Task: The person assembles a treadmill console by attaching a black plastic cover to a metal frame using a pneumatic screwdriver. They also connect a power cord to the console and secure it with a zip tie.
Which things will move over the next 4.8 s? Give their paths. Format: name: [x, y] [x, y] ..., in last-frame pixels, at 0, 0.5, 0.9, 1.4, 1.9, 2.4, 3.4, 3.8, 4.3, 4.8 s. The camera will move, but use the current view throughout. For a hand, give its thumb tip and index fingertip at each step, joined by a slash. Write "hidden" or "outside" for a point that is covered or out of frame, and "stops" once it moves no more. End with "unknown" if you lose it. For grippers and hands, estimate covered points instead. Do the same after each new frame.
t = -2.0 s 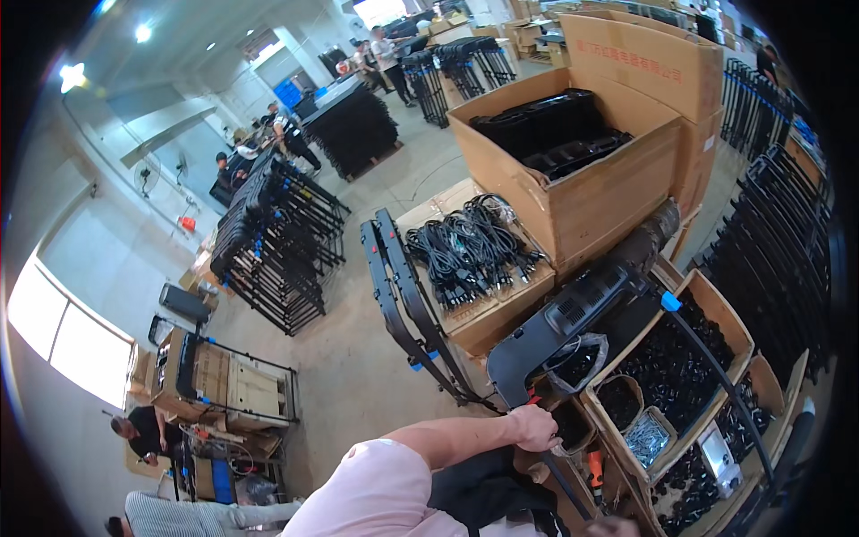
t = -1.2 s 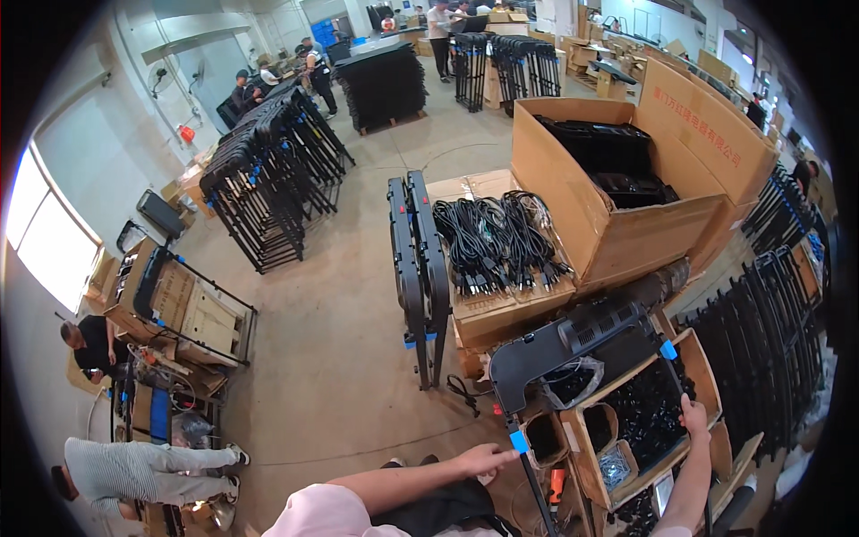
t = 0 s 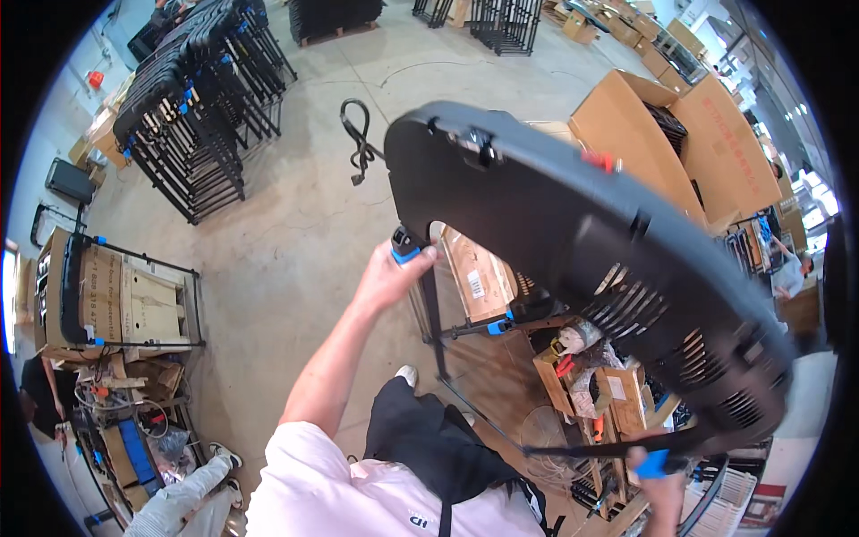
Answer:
treadmill frame with black console cover: [584, 255] [462, 250] [462, 230] [485, 232] stops
bare black metal frame with blue clips: hidden hidden hidden hidden [701, 520] [701, 520] [698, 534] outside outside [683, 535]
left hand: [433, 253]/[433, 245] [406, 200]/[406, 186] [413, 186]/[410, 169] [381, 310]/[376, 307] [384, 333]/[384, 337] [445, 373]/[439, 369] [564, 423]/[559, 408] [630, 532]/[627, 528] outside outside
right hand: [634, 454]/[640, 443] [464, 385]/[472, 373] [463, 364]/[469, 352] [487, 395]/[493, 399] [494, 455]/[494, 460] [548, 500]/[543, 502] outside outside outside outside

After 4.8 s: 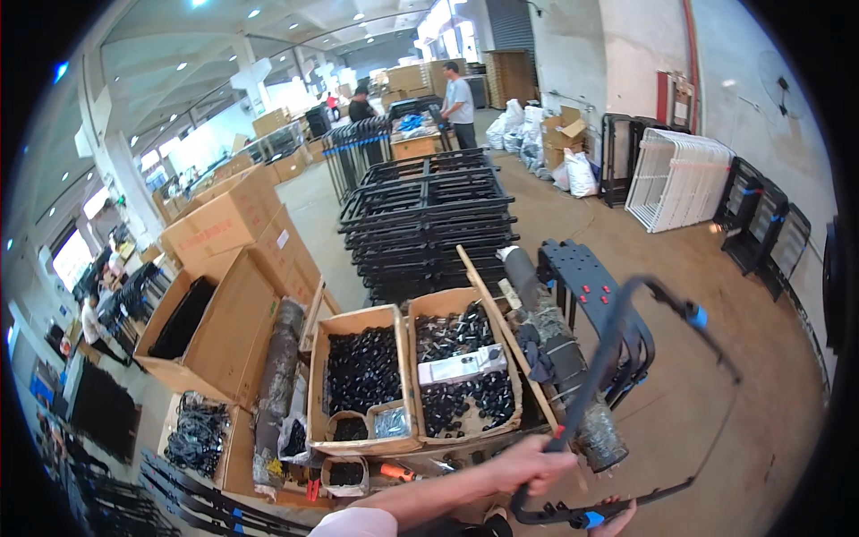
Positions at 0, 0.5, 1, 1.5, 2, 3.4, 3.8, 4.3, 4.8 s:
bare black metal frame with blue clips: [591, 383] [253, 397] [234, 412] [258, 407] [278, 392] stops
black pneumatic screwdriver: [506, 466] [506, 466] [506, 466] [506, 466] [508, 459] [624, 427] [618, 429] [620, 419] [548, 277]
left hand: [570, 455]/[559, 463] [290, 428]/[295, 433] [268, 449]/[268, 454] [261, 449]/[254, 448] [310, 415]/[312, 409] [628, 417]/[630, 423] [626, 417]/[627, 423] [635, 404]/[637, 414] [551, 265]/[557, 272]
right hand: [628, 499]/[621, 491] [639, 420]/[632, 427] [533, 457]/[531, 459] [504, 479]/[519, 471] [504, 472]/[517, 468] [610, 442]/[613, 461] [604, 450]/[609, 457] [610, 441]/[619, 442] [549, 295]/[555, 297]

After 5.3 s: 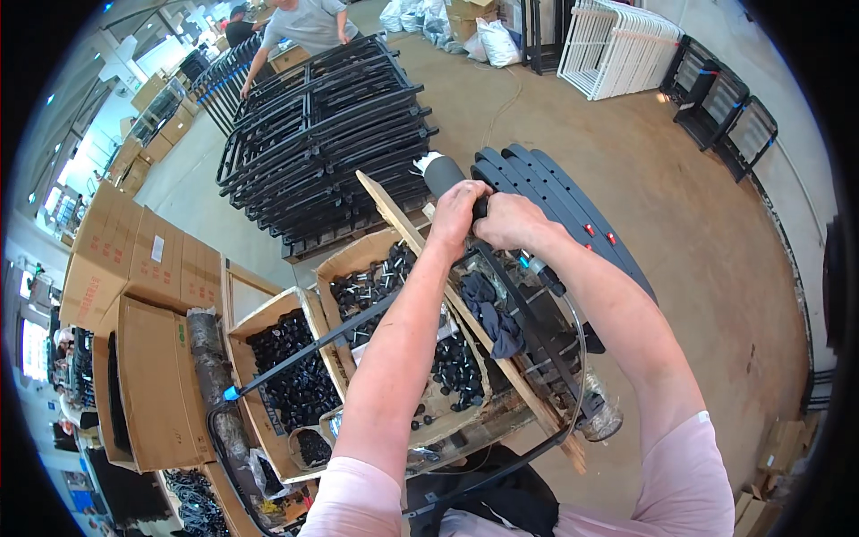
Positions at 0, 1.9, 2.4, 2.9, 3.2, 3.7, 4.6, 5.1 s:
black pneumatic screwdriver: [481, 207] [369, 274] [297, 313] [298, 315] [299, 317] [300, 316] [373, 515] [408, 530]
left hand: [479, 184]/[490, 190] [361, 243]/[375, 247] [283, 294]/[294, 296] [282, 300]/[295, 300] [282, 301]/[295, 300] [280, 300]/[296, 296] [360, 502]/[373, 499] [398, 524]/[408, 517]
right hand: [487, 231]/[495, 228] [373, 296]/[392, 292] [295, 340]/[317, 341] [298, 340]/[318, 338] [306, 343]/[322, 341] [309, 340]/[316, 340] [378, 535]/[409, 524] outside

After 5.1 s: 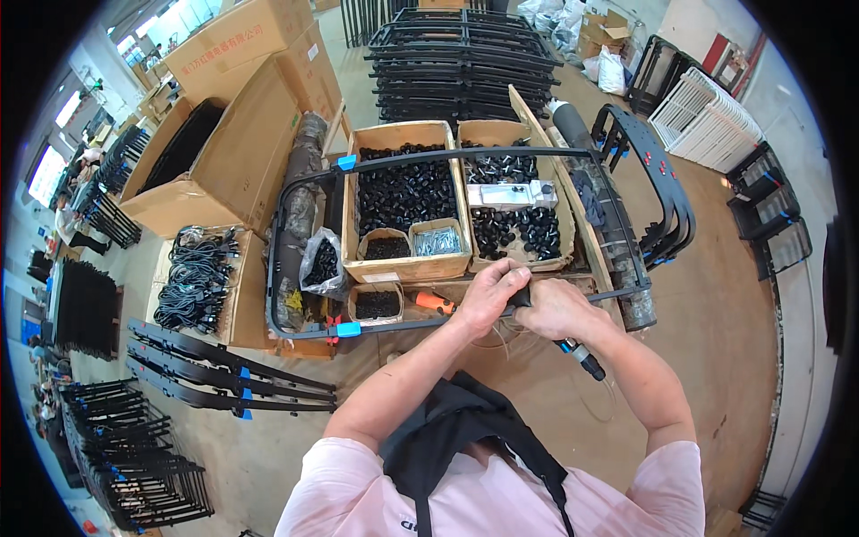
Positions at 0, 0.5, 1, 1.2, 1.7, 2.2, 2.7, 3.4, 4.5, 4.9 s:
black pneumatic screwdriver: [521, 295] [524, 310] [526, 307] [531, 304] [414, 260] [354, 235] [357, 227] [359, 221] [363, 230] [366, 221]
left hand: [524, 274]/[528, 276] [530, 289]/[533, 292] [535, 287]/[537, 289] [538, 281]/[540, 283] [401, 231]/[415, 248] [351, 215]/[351, 233] [352, 205]/[350, 225] [356, 201]/[345, 217] [361, 213]/[348, 227] [366, 206]/[353, 218]
right hand: [524, 316]/[542, 316] [519, 327]/[537, 325] [528, 327]/[535, 320] [523, 321]/[536, 309] [426, 282]/[430, 243] [360, 247]/[355, 216] [360, 240]/[360, 208] [357, 238]/[360, 207] [362, 249]/[366, 221] [373, 239]/[375, 212]

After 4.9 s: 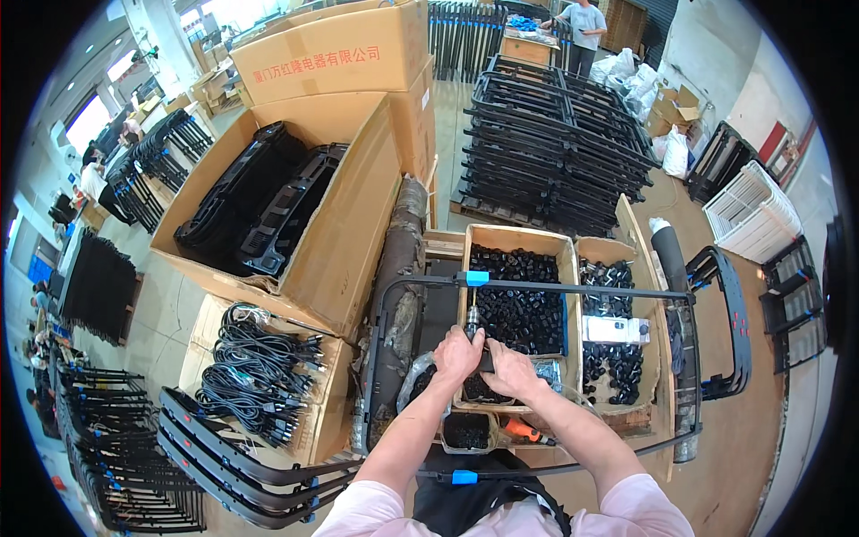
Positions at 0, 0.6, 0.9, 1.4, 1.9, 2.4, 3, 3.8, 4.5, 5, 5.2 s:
black pneumatic screwdriver: [479, 349] [482, 344] [483, 341] [482, 342] [482, 350] [485, 431] [447, 520] [448, 509] [446, 508] [447, 515] [461, 513]
left hand: [482, 332]/[460, 337] [486, 327]/[462, 329] [486, 323]/[462, 325] [487, 325]/[463, 326] [488, 332]/[463, 333] [492, 414]/[484, 412] [446, 509]/[441, 512] [447, 489]/[438, 492] [446, 489]/[437, 492] [450, 499]/[442, 500] [462, 499]/[453, 501]
right hand: [486, 374]/[492, 342] [486, 370]/[496, 331] [488, 367]/[496, 330] [487, 369]/[489, 343] [487, 376]/[491, 348] [498, 462]/[502, 434] outside/[457, 517] [455, 533]/[465, 498] [451, 531]/[456, 512] outside/[460, 520] [467, 536]/[474, 513]

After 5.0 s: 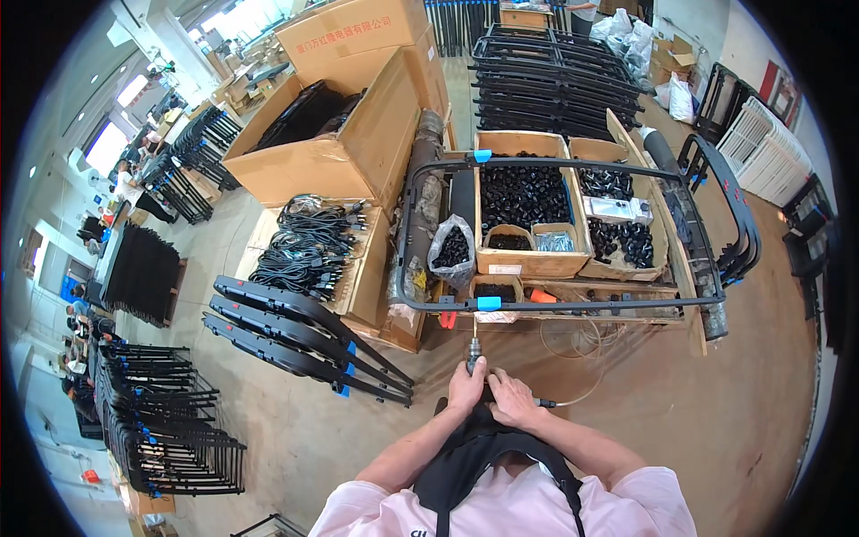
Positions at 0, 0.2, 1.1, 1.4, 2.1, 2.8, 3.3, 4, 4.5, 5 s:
black pneumatic screwdriver: [482, 379] [495, 376] [496, 366] [495, 368] [496, 388] [625, 335] [631, 317] [647, 288] [658, 263] [658, 263]
small black plastic foot plug: hidden hidden hidden hidden hidden hidden [589, 267] [628, 209] [663, 168] [674, 176]
small black plastic foot plug: hidden hidden hidden hidden hidden hidden hidden [593, 261] [654, 259] [695, 290]
left hand: [483, 358]/[476, 369] [495, 356]/[488, 369] [496, 342]/[484, 354] [497, 343]/[485, 354] [499, 364]/[497, 379] [603, 293]/[603, 292] [589, 275]/[587, 266] [633, 211]/[628, 212] [669, 173]/[666, 170] [670, 174]/[675, 172]
right hand: [492, 405]/[495, 380] [503, 403]/[508, 372] [504, 392]/[512, 350] [502, 392]/[505, 365] [512, 406]/[507, 378] [622, 348]/[640, 332] [635, 331]/[645, 316] [596, 270]/[595, 271] [656, 264]/[652, 257] [694, 294]/[695, 286]

